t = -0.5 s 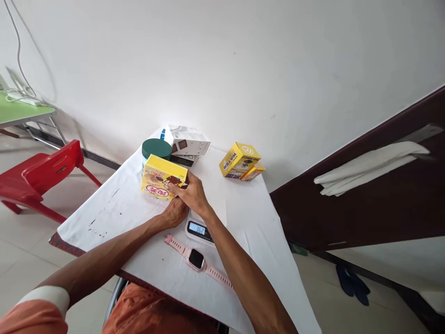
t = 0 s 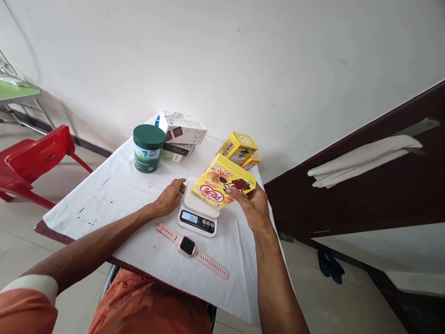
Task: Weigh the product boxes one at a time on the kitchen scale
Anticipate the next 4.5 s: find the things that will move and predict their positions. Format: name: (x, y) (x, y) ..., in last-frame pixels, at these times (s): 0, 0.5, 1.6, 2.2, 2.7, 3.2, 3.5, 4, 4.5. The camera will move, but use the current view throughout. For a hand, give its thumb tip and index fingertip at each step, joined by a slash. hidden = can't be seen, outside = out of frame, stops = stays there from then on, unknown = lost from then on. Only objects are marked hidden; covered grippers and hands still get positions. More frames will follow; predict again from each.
yellow chocolate snack box: (222, 183) (217, 186) (225, 182) (243, 163) (245, 158) stops
green lidded canister: (148, 148) (148, 148) (148, 148) (148, 148) (148, 148) (145, 149) (160, 143) (222, 182) (221, 183)
right hand: (226, 187)/(233, 174) (265, 196)/(239, 192) (227, 193)/(233, 184) (243, 169)/(248, 171) (223, 157)/(231, 154) (129, 144)/(160, 126) (154, 140)/(180, 124) (218, 179)/(241, 159) (228, 188)/(250, 166)

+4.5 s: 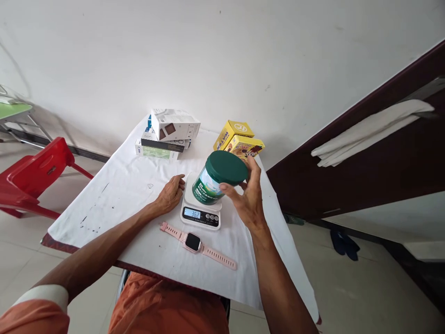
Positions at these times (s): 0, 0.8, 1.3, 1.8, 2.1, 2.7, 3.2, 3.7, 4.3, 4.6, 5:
green lidded canister: (218, 177) (216, 177) (221, 178) (255, 168) (252, 164) (257, 161) stops
white Super Meal box: (176, 126) (176, 126) (176, 126) (176, 126) (176, 126) (176, 126) (168, 125) (171, 129) (168, 127) (180, 123) (209, 163)
left hand: (177, 191)/(186, 177) (177, 189)/(185, 177) (177, 189)/(185, 177) (177, 189)/(185, 177) (177, 190)/(185, 177) (177, 191)/(186, 178) (179, 192)/(187, 178) (165, 159)/(151, 141) (157, 129)/(150, 124) (166, 141)/(160, 128) (182, 175)/(183, 156)
right hand: (225, 181)/(246, 155) (241, 191)/(239, 193) (213, 189)/(242, 161) (243, 167)/(270, 160) (243, 161)/(269, 158) (194, 140)/(202, 114) (160, 111)/(184, 109) (177, 125)/(187, 127) (178, 120)/(182, 129) (193, 129)/(195, 129) (218, 182)/(218, 161)

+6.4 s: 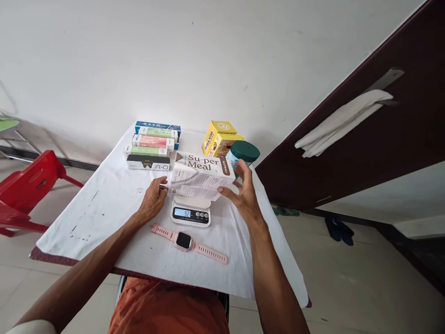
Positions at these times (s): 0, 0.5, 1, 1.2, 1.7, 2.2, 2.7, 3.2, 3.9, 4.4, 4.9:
white Super Meal box: (202, 175) (197, 174) (200, 139) (199, 144) stops
black and white toothpaste box: (148, 162) (148, 162) (148, 162) (148, 162) (148, 162) (143, 163) (154, 157) (194, 186) (193, 186) (223, 179) (229, 185)
left hand: (163, 191)/(167, 180) (164, 192)/(168, 180) (165, 195)/(171, 182) (164, 194)/(169, 180) (166, 197)/(172, 183) (166, 195)/(172, 188) (165, 194)/(173, 185) stops
right hand: (218, 187)/(234, 160) (200, 177)/(203, 156) (199, 135)/(208, 123) (196, 139)/(204, 131) (163, 153)/(165, 144) (157, 169)/(153, 160) (165, 167)/(164, 161) (202, 193)/(202, 183) (198, 189)/(202, 174) (221, 186)/(226, 179) (226, 186)/(232, 180)

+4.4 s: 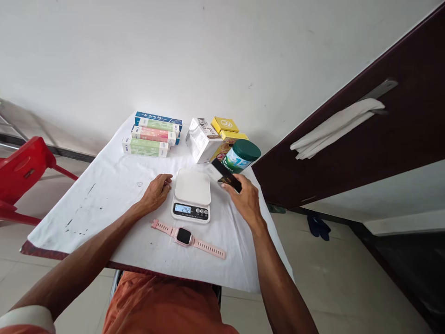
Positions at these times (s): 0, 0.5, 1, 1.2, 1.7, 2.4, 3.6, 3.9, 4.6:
black and white toothpaste box: (225, 176) (230, 183) (234, 188) (234, 188) (223, 181) (220, 175) stops
green and white toothpaste box: (145, 148) (145, 148) (145, 148) (145, 148) (145, 148) (145, 148) (189, 176) (187, 182) (189, 184)
left hand: (165, 187)/(173, 179) (165, 187)/(173, 180) (161, 185)/(169, 176) (155, 182)/(162, 172) (156, 184)/(163, 174) (160, 187)/(168, 178) (159, 184)/(167, 180) (157, 181)/(165, 179) (146, 172)/(153, 166)
right hand: (222, 184)/(227, 176) (227, 184)/(232, 178) (204, 185)/(200, 189) (205, 183)/(205, 183) (226, 187)/(228, 178) (170, 157)/(169, 149) (200, 184)/(201, 175) (199, 192)/(200, 183) (210, 189)/(211, 178)

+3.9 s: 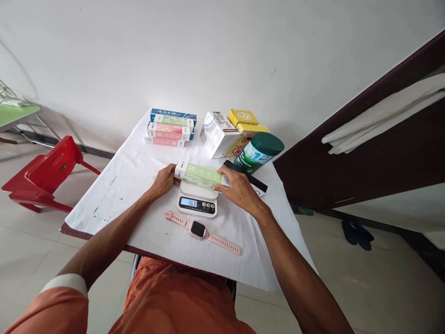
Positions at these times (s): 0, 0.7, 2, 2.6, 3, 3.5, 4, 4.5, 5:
green and white toothpaste box: (202, 176) (204, 178) (243, 181) (242, 177) stops
pink and white toothpaste box: (168, 131) (168, 131) (168, 131) (168, 131) (166, 131) (165, 133) (202, 163) (202, 180) (203, 180)
left hand: (172, 175)/(180, 174) (162, 166)/(167, 160) (171, 172)/(174, 167) (172, 173)/(175, 168) (171, 173)/(176, 168) (173, 176)/(178, 171) (165, 170)/(170, 166) stops
right hand: (214, 186)/(215, 177) (225, 183)/(227, 172) (246, 189)/(256, 175) (239, 180)/(244, 161) (177, 145)/(180, 133) (171, 143)/(177, 133) (211, 173)/(221, 163) (210, 193)/(222, 175) (233, 184)/(242, 170)

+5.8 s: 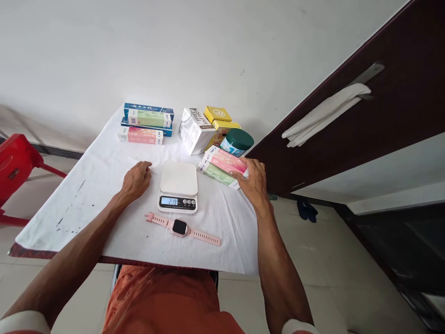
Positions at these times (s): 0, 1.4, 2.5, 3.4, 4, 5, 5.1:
green and white toothpaste box: (149, 119) (147, 120) (183, 175) (179, 173) (230, 152) (231, 158) (231, 158)
right hand: (232, 169)/(235, 159) (152, 130)/(154, 118) (187, 184)/(193, 172) (183, 187)/(185, 168) (229, 160)/(237, 148) (151, 134)/(156, 121) (151, 123)/(155, 110)

